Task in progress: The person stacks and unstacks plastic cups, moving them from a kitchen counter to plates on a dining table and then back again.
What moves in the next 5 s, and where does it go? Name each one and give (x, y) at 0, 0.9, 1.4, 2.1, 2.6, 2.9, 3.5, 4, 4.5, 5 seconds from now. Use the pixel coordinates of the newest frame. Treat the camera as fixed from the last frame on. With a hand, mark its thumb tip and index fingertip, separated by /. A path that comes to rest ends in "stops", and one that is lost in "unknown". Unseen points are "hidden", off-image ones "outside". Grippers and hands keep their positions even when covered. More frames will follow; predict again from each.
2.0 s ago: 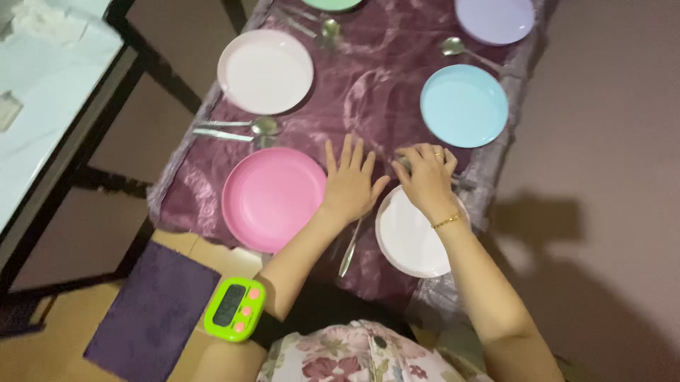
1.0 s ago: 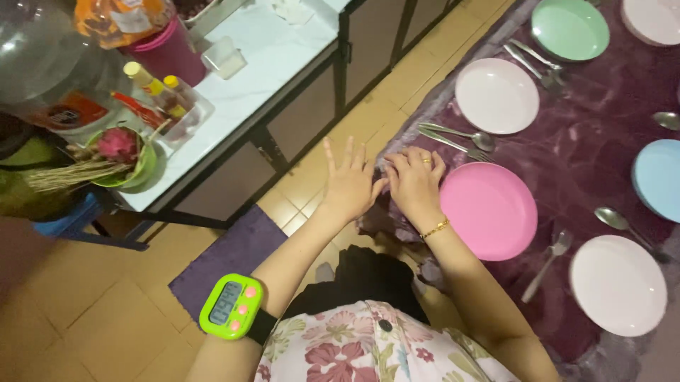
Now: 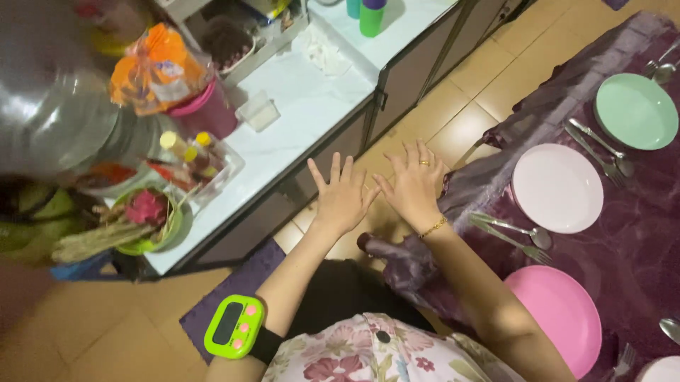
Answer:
left hand: (377, 190)/(360, 171) (358, 45)/(344, 18) outside outside outside outside outside outside outside outside
right hand: (376, 177)/(388, 154) (360, 28)/(392, 9) outside outside outside outside outside outside outside outside

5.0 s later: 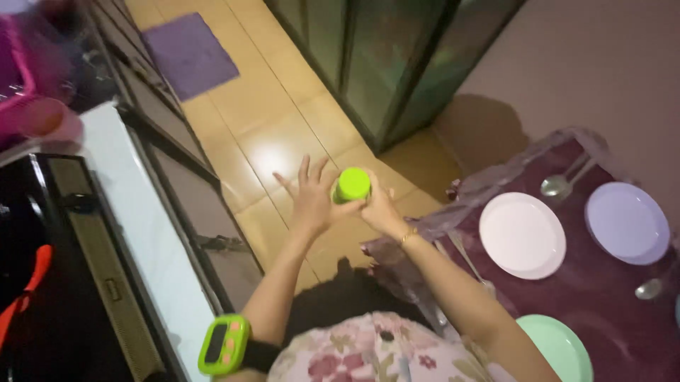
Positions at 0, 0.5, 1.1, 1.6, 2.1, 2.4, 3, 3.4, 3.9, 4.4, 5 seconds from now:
lime green plastic cup: (352, 186) (428, 147) (477, 110) (582, 142) (668, 215) outside (677, 231) (676, 230) (667, 234) outside outside
left hand: (364, 204)/(341, 173) (427, 164)/(422, 134) (458, 120)/(480, 98) (563, 142)/(586, 129) (601, 195)/(651, 188) (614, 198)/(665, 200) (619, 206)/(649, 208) (618, 205)/(645, 206) (619, 210)/(655, 215) (645, 224)/outside (648, 244)/outside
right hand: (348, 206)/(361, 171) (411, 161)/(437, 136) (454, 111)/(489, 108) (553, 137)/(611, 144) (640, 198)/outside (652, 214)/outside (649, 216)/outside (646, 215)/outside (635, 218)/outside outside outside

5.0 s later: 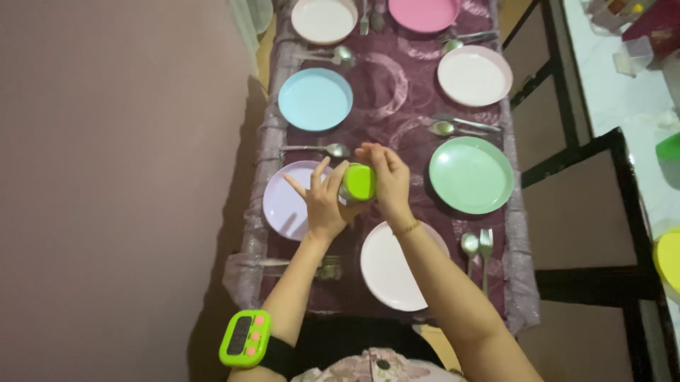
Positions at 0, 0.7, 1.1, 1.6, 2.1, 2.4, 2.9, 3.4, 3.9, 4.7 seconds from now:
lime green plastic cup: (358, 183) (500, 192) (525, 182) (583, 159) (659, 119) (640, 72) (600, 2) outside outside outside
left hand: (371, 198)/(347, 164) (500, 213)/(474, 176) (531, 209)/(500, 169) (557, 176)/(569, 144) (661, 140)/(627, 100) (671, 81)/(629, 47) (590, 29)/outside outside outside outside
right hand: (374, 149)/(362, 148) (500, 194)/(511, 163) (534, 197)/(541, 184) (593, 164)/(574, 143) (678, 137)/(661, 106) (636, 91)/(630, 63) (601, 9)/outside outside outside outside

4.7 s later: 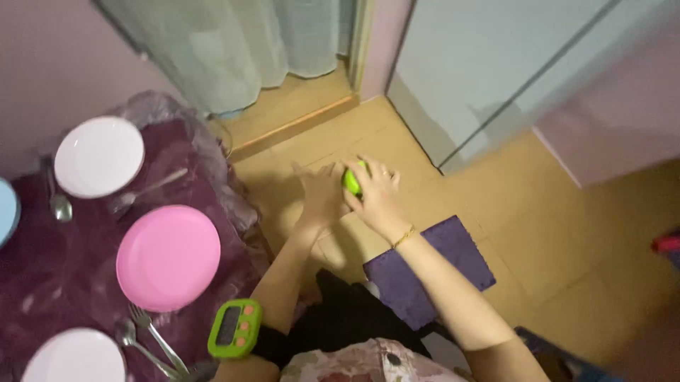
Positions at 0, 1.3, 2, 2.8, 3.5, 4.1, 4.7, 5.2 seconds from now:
lime green plastic cup: (354, 178) (222, 63) (132, 53) outside outside outside (38, 166) (137, 205)
left hand: (355, 203)/(345, 164) (242, 87)/(212, 62) (163, 45)/(110, 51) outside outside outside (34, 133)/(2, 172) (146, 173)/(126, 221)
right hand: (348, 193)/(349, 162) (223, 85)/(208, 43) (170, 77)/(122, 56) (14, 153)/outside (2, 168)/outside (34, 135)/outside (90, 152)/(47, 184) (173, 177)/(132, 223)

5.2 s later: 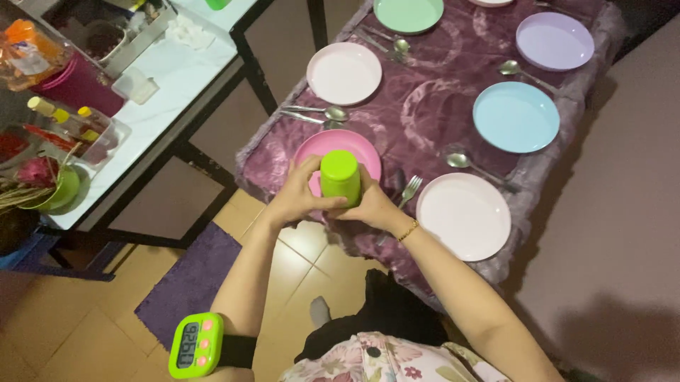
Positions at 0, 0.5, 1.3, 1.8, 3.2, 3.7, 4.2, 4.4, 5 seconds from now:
lime green plastic cup: (340, 178) (299, 182) (387, 205) (466, 195) (465, 196) (476, 197) stops
left hand: (343, 204)/(337, 162) (289, 202)/(282, 162) (384, 228)/(389, 179) (473, 228)/(467, 180) (454, 229)/(447, 184) (435, 245)/(429, 199) (327, 254)/(319, 216) (284, 246)/(270, 212) (213, 181)/(196, 155)
right hand: (332, 216)/(341, 165) (285, 220)/(303, 170) (367, 237)/(399, 194) (458, 220)/(489, 183) (468, 233)/(516, 180) (465, 235)/(508, 214) (333, 242)/(344, 223) (290, 234)/(296, 214) (212, 166)/(213, 151)

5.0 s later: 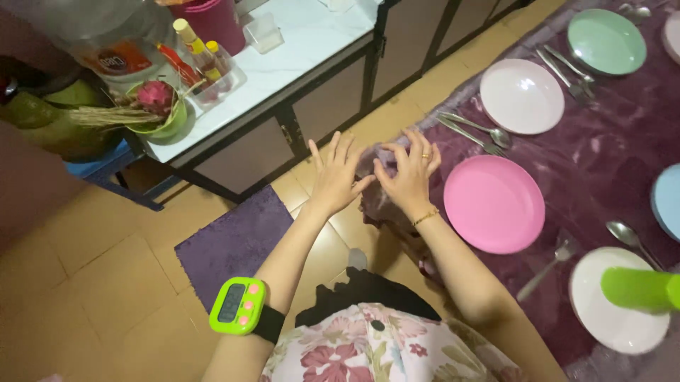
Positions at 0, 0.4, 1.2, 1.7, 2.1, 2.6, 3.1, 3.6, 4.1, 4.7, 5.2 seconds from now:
left hand: (371, 181)/(363, 148) (329, 101)/(319, 74) outside outside outside outside outside outside outside outside outside
right hand: (376, 164)/(385, 150) (331, 86)/(336, 70) outside outside outside outside outside outside outside outside outside

